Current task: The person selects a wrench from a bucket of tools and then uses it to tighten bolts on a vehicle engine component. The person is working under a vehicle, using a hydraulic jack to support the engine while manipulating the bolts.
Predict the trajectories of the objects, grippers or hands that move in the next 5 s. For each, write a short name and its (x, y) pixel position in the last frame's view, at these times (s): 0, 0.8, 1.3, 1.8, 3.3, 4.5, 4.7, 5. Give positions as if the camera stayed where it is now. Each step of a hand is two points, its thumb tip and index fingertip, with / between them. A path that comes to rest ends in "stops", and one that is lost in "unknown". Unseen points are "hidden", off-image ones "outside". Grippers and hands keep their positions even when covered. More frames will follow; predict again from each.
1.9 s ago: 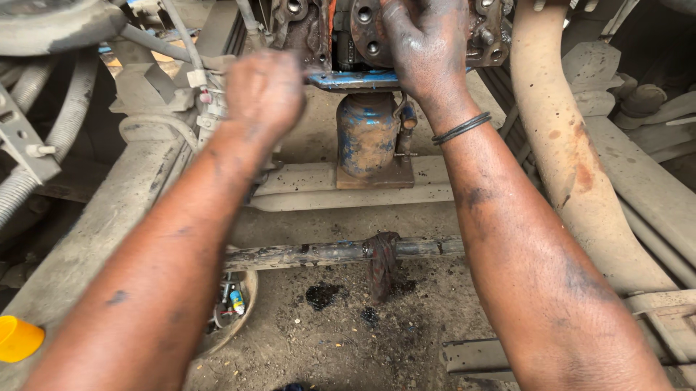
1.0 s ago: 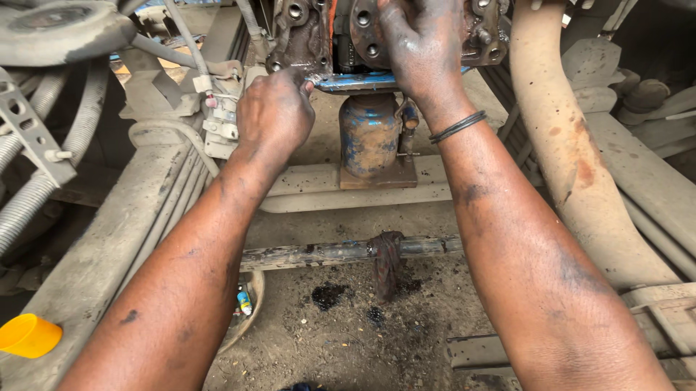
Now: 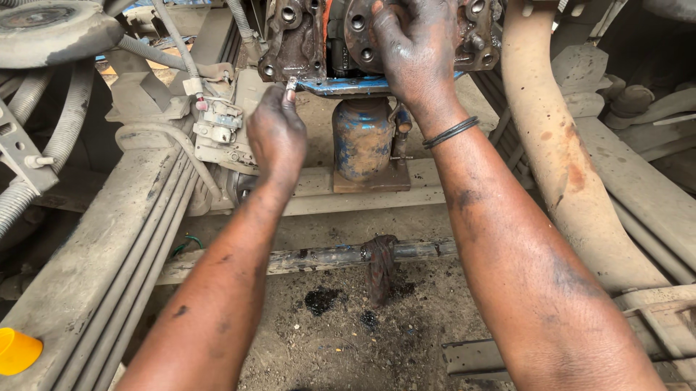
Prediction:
small metal scraper blade: (291, 84) (291, 85) (295, 88) (287, 88) (310, 79) (311, 78) (315, 81) (320, 86)
left hand: (288, 95)/(294, 99) (287, 91)/(294, 95) (303, 100)/(310, 109) (284, 98)/(287, 97) (293, 88)/(284, 90) (308, 84)/(286, 95) (330, 95)/(311, 99) (297, 102)/(295, 107)

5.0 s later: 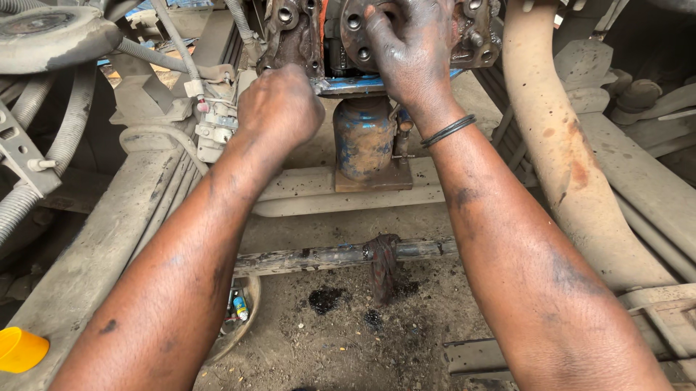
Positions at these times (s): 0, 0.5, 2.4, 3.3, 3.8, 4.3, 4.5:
left hand: (297, 101)/(295, 105) (311, 77)/(310, 81) (383, 265)/(395, 249) (369, 109)/(361, 94) (359, 114)/(352, 71) (357, 107)/(349, 71) (354, 107)/(347, 72)

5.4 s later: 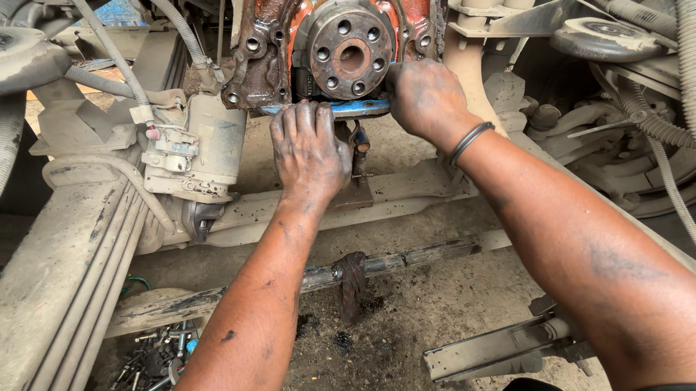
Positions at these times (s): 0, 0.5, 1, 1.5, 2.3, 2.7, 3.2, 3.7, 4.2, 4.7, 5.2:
right hand: (395, 88)/(395, 89) (410, 102)/(408, 102) (409, 102)/(392, 102) (404, 102)/(391, 98) (394, 101)/(391, 99) (401, 101)/(392, 101) (380, 102)/(375, 103) (396, 96)/(396, 92) (406, 101)/(394, 100) (421, 111)/(404, 104) (419, 115)/(407, 107)

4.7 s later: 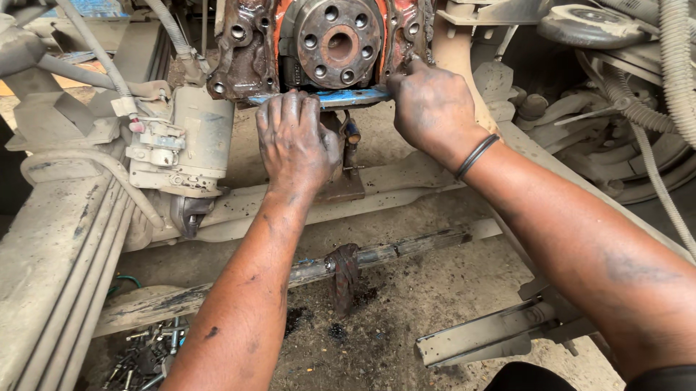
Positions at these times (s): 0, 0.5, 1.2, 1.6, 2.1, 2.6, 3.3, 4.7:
right hand: (406, 100)/(389, 93) (405, 103)/(392, 96) (397, 101)/(393, 96) (388, 102)/(386, 98) (393, 84)/(401, 85) (398, 89)/(402, 88) (393, 91)/(395, 93) (380, 84)/(385, 86)

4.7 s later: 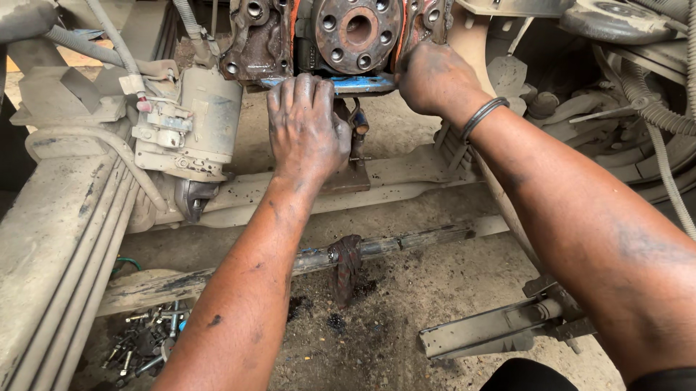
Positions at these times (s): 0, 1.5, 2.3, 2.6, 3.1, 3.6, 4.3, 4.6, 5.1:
right hand: (399, 73)/(403, 75) (383, 73)/(397, 74) (373, 75)/(390, 74) (381, 81)/(399, 99) (366, 83)/(379, 96) (375, 81)/(382, 95) (364, 84)/(373, 98) (367, 85)/(377, 97) (369, 82)/(380, 98)

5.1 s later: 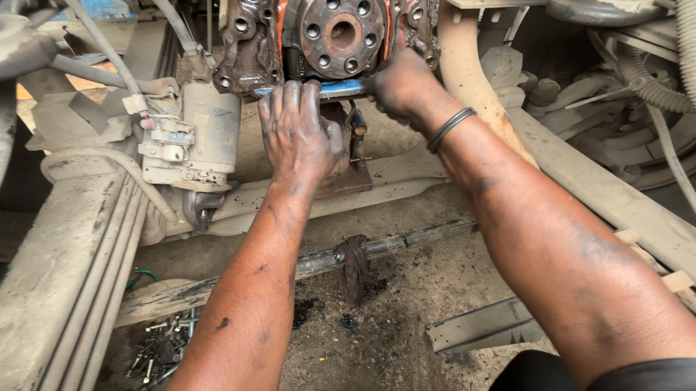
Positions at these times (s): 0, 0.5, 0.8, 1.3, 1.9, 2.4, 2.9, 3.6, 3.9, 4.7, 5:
right hand: (358, 83)/(370, 98) (360, 85)/(369, 96) (359, 82)/(370, 96) (354, 84)/(364, 97) (358, 84)/(366, 95) (348, 87)/(360, 102) (354, 88)/(368, 101) (344, 90)/(353, 103) (339, 91)/(349, 104) (354, 86)/(363, 98) (356, 88)/(365, 100)

